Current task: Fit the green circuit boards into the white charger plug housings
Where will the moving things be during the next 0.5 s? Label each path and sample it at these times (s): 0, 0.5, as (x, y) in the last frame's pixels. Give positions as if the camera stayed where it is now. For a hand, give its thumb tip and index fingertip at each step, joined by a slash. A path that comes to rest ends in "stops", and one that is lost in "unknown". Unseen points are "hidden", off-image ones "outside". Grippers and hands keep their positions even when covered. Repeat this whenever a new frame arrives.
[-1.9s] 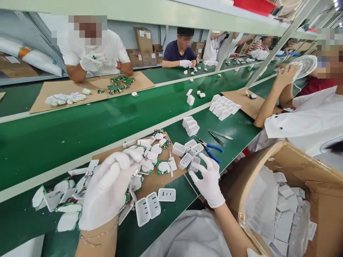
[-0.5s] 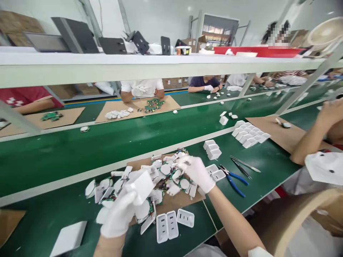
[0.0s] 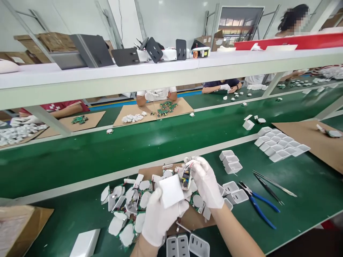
white charger housing: (171, 191) (173, 200)
green circuit board with white pad: (185, 176) (189, 192)
left hand: (158, 182)/(178, 176) (180, 223)/(180, 179)
right hand: (192, 163)/(191, 162) (195, 179)/(184, 169)

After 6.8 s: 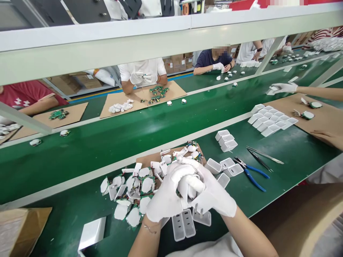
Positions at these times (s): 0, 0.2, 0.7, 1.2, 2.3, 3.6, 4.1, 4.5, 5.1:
white charger housing: (185, 188) (184, 188) (182, 190) (181, 189) (179, 193) (174, 190) (175, 190) (177, 191) (180, 191)
green circuit board with white pad: (192, 189) (189, 187) (187, 188) (185, 187) (185, 192) (181, 187) (182, 186) (182, 189) (184, 189)
left hand: (196, 195)/(194, 170) (195, 198)/(193, 173) (195, 201)/(191, 174) (195, 203)/(190, 171) (191, 201)/(189, 174) (173, 184)/(179, 173) (178, 187)/(184, 173) (181, 191)/(184, 176) (185, 191)/(187, 175)
right hand: (184, 181)/(178, 158) (185, 186)/(180, 157) (181, 199)/(181, 155) (181, 182)/(179, 153) (182, 177)/(173, 161) (191, 187)/(188, 195) (187, 188)/(178, 161) (183, 194)/(169, 159) (193, 194)/(173, 159)

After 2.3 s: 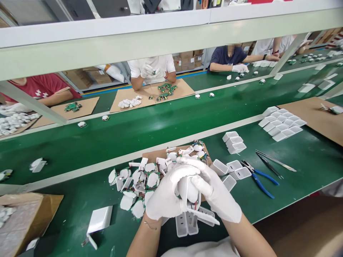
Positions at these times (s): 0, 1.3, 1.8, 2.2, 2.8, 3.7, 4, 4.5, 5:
white charger housing: (186, 190) (181, 187) (182, 187) (185, 188) (188, 188) (187, 186) stops
green circuit board with white pad: (192, 190) (188, 184) (189, 183) (190, 187) (192, 187) (189, 184) (189, 180) stops
left hand: (197, 199)/(198, 172) (180, 181)/(187, 170) (184, 185)/(192, 171) (187, 188)/(192, 174) (191, 189)/(195, 173) (198, 198)/(193, 169) (197, 196)/(192, 168) (194, 192)/(191, 166) (194, 190)/(194, 166)
right hand: (190, 174)/(181, 158) (198, 185)/(194, 193) (194, 186)/(186, 159) (191, 191)/(177, 156) (201, 192)/(181, 156) (187, 186)/(184, 156) (182, 184)/(184, 157) (185, 174)/(184, 154) (194, 170)/(187, 153)

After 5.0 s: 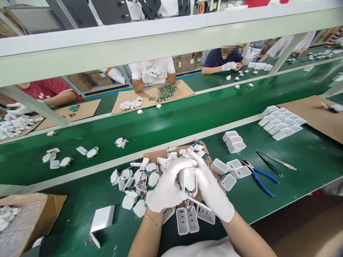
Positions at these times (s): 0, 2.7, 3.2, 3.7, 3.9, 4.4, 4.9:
white charger housing: (187, 181) (216, 125) stops
green circuit board with white pad and yellow part: (92, 152) (131, 143) (137, 142) (152, 169) (170, 185) (193, 187) (199, 193)
left hand: (194, 188)/(194, 164) (137, 141)/(132, 139) (141, 137)/(139, 138) (138, 171)/(155, 156) (155, 185)/(171, 163) (180, 189)/(183, 171) (192, 190)/(187, 174)

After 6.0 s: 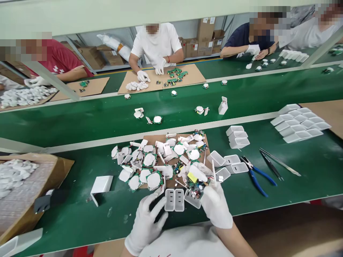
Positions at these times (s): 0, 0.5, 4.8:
green circuit board with white pad and yellow part: (196, 180) (202, 178) (200, 192)
white charger housing: (170, 200) (168, 200) (192, 193)
left hand: (159, 207)/(164, 199) (163, 205)/(167, 208) (197, 204)/(196, 175)
right hand: (203, 183)/(199, 165) (216, 169)/(202, 162) (209, 192)/(199, 149)

